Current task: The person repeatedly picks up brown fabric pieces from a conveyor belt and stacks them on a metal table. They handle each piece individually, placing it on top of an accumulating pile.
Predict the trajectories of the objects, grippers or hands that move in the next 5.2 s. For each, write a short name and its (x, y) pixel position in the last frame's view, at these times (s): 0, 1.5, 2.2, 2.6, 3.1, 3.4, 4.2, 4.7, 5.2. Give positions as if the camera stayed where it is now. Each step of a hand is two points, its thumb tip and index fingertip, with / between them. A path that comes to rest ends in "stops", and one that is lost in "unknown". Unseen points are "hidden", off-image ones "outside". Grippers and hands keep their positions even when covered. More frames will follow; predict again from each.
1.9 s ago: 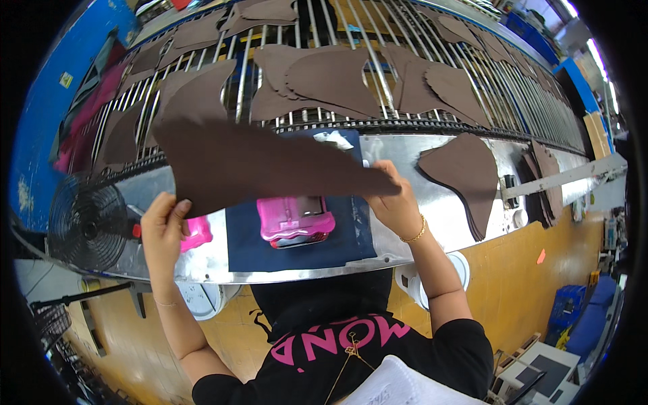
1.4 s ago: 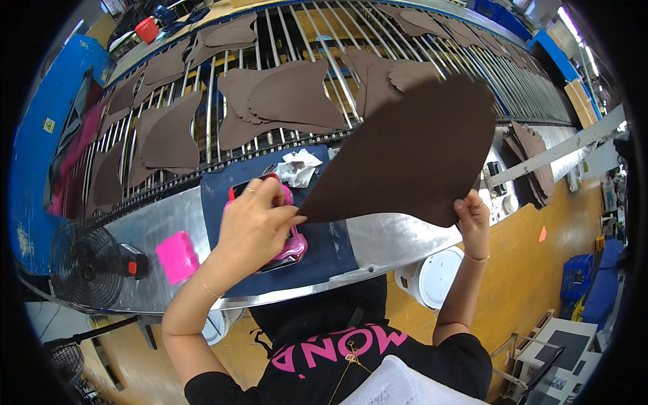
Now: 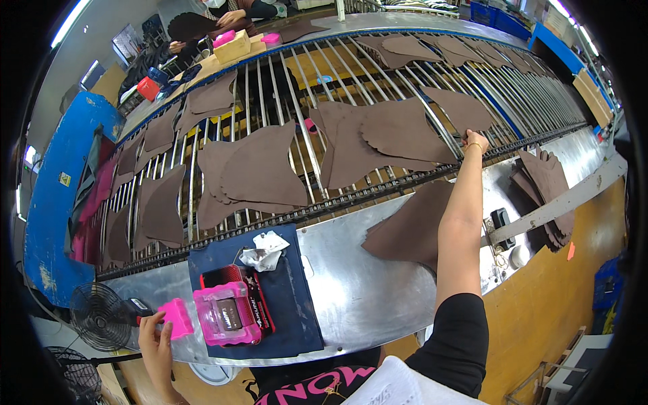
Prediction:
brown scalloped fabric piece: (461, 108) (433, 121) stops
brown scalloped fabric piece: (417, 228) (417, 228) (417, 228) (435, 233) (382, 224) (196, 236) (167, 289) (295, 324) (385, 293)
left hand: (169, 325)/(163, 315) (171, 304)/(177, 301) (174, 316)/(178, 310) (178, 318)/(182, 312) (166, 308)/(169, 300) (147, 299)/(146, 285) (138, 313)/(140, 310) (207, 309)/(204, 304) (243, 256)/(241, 249)
right hand: (467, 128)/(467, 134) (447, 245)/(463, 230) (455, 259)/(481, 262) (458, 253)/(483, 248) (456, 260)/(466, 234) (263, 297)/(264, 261) (248, 299)/(229, 298) (368, 299)/(366, 291) (454, 283)/(455, 280)

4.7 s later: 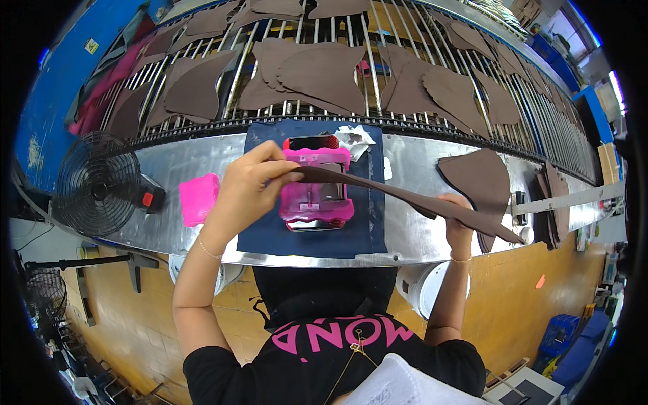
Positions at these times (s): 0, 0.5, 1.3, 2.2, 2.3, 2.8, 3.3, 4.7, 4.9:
brown scalloped fabric piece: (415, 200) (517, 168) (505, 113) (501, 92) (497, 90) (486, 87) stops
left hand: (295, 176)/(294, 169) (416, 113)/(416, 107) (438, 9)/outside (261, 207)/(245, 184) (261, 207)/(245, 186) (260, 208)/(245, 189) (255, 204)/(251, 182) (257, 194)/(253, 179) (258, 195)/(253, 179)
right hand: (439, 211)/(441, 201) (506, 213)/(507, 212) (516, 167)/(521, 165) (499, 110)/(504, 108) (498, 109)/(502, 108) (494, 106)/(494, 106) (495, 103)/(493, 100) (492, 216)/(499, 223) (492, 217)/(498, 223)

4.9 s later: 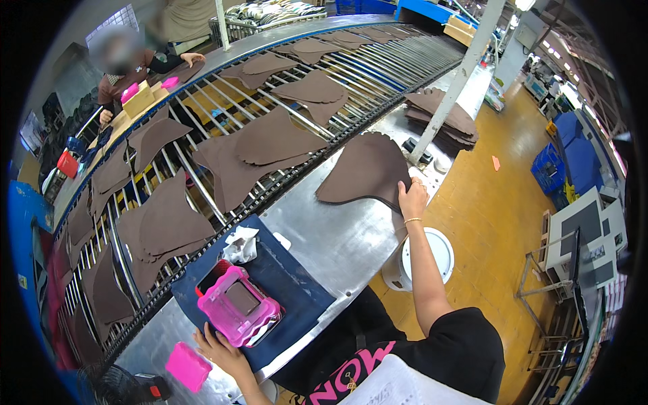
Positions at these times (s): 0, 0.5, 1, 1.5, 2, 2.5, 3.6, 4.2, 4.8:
right hand: (401, 183)/(410, 180) (402, 182)/(413, 179) (403, 182)/(414, 179) (403, 182)/(414, 179) (403, 183)/(414, 179) (403, 182)/(415, 179) (402, 183)/(409, 171) (402, 183)/(415, 171) (403, 183)/(418, 167)

